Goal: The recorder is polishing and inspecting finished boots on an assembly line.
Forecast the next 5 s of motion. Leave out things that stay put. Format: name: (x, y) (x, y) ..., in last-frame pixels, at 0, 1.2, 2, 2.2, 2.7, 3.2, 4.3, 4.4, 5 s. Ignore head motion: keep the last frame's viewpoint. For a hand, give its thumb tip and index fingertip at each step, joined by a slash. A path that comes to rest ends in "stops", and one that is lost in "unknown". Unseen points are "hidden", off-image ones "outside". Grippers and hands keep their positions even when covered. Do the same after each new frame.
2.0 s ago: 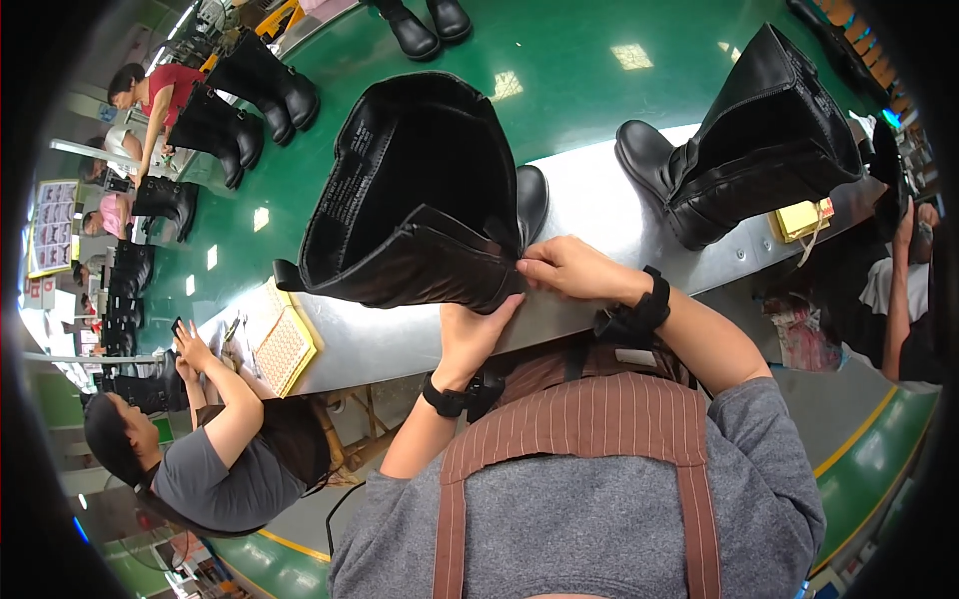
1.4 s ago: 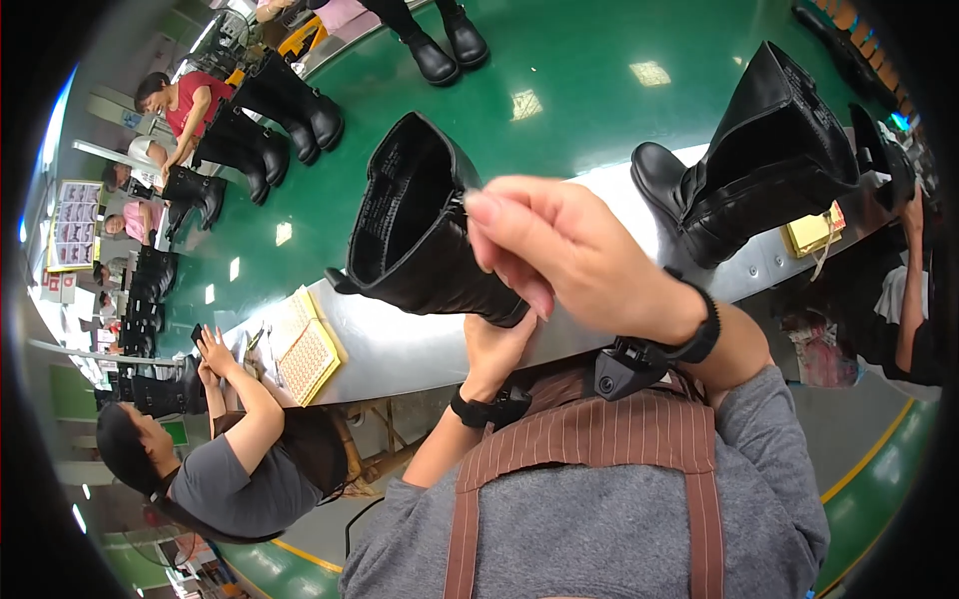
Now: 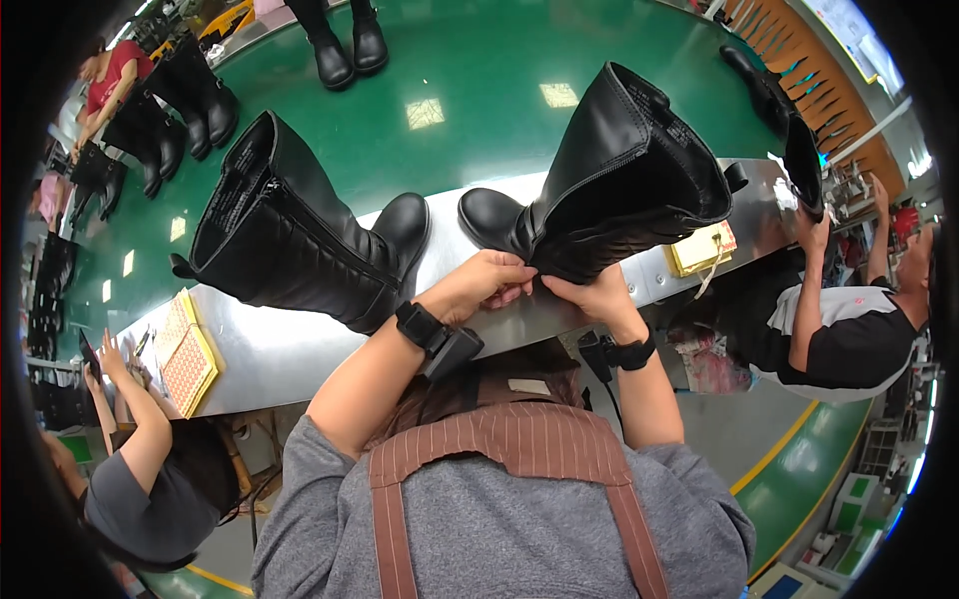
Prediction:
tall black buckled boot: (307, 247) (307, 247) (307, 247) (307, 247) (315, 241) (313, 167) (448, 266) (434, 278) (393, 291)
tall black buckled boot: (607, 187) (605, 170) (618, 167) (594, 173) (563, 187) (537, 124) (528, 243) (515, 263) (487, 268)
left hand: (534, 271)/(525, 288) (601, 223)/(594, 258) (619, 202)/(618, 253) (603, 212)/(612, 253) (381, 323)/(345, 287) (347, 175)/(372, 160) (344, 193)/(398, 178) (345, 196)/(403, 184) (338, 189)/(395, 181)
right hand: (548, 284)/(555, 252) (661, 160)/(671, 74) (559, 286)/(556, 237) (547, 291)/(545, 247) (521, 295)/(521, 228) (507, 161)/(469, 154) (470, 193)/(454, 171) (473, 190)/(457, 165) (468, 182)/(449, 169)

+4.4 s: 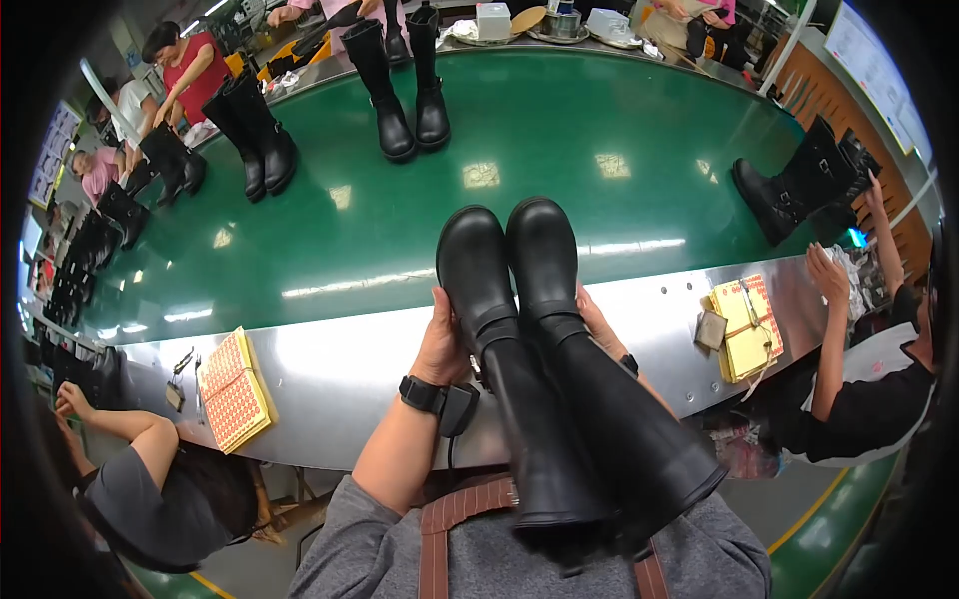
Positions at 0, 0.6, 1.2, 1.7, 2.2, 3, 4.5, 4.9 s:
tall black buckled boot: (517, 382) (471, 384) (422, 185) (451, 190) (447, 181) (446, 185) (580, 227) (608, 210)
tall black buckled boot: (599, 382) (572, 383) (541, 171) (539, 177) (545, 172) (550, 171) (587, 324) (582, 318)
left hand: (433, 286)/(489, 279) (423, 274)/(479, 271) (411, 273)/(448, 256) (424, 273)/(452, 261) (429, 276)/(442, 260) (432, 273)/(435, 254) (527, 387)/(508, 268) (550, 392)/(532, 285)
right hand: (565, 304)/(546, 269) (561, 296)/(536, 270) (587, 271)/(551, 261) (585, 263)/(557, 255) (584, 266)/(560, 254) (586, 263)/(566, 250) (568, 383)/(566, 329) (651, 388)/(698, 298)

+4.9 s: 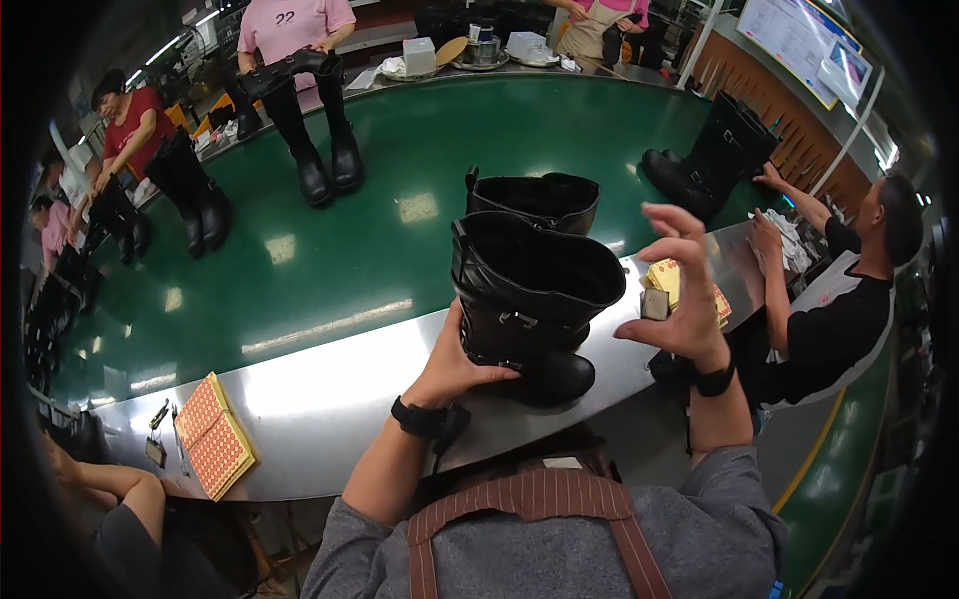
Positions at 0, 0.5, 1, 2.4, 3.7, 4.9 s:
tall black buckled boot: (536, 201) (527, 199) (478, 150) (405, 89) stops
tall black buckled boot: (532, 307) (517, 296) (437, 153) (355, 99) stops
left hand: (517, 379)/(482, 287) (521, 370)/(479, 282) (382, 296)/(394, 289) (416, 305)/(420, 304) (439, 300)/(468, 302) (441, 304)/(466, 303)
right hand: (604, 343)/(625, 256) (588, 280)/(601, 239) (466, 88)/(489, 72) (736, 574)/(775, 598) (453, 302)/(438, 323) (452, 305)/(444, 328)

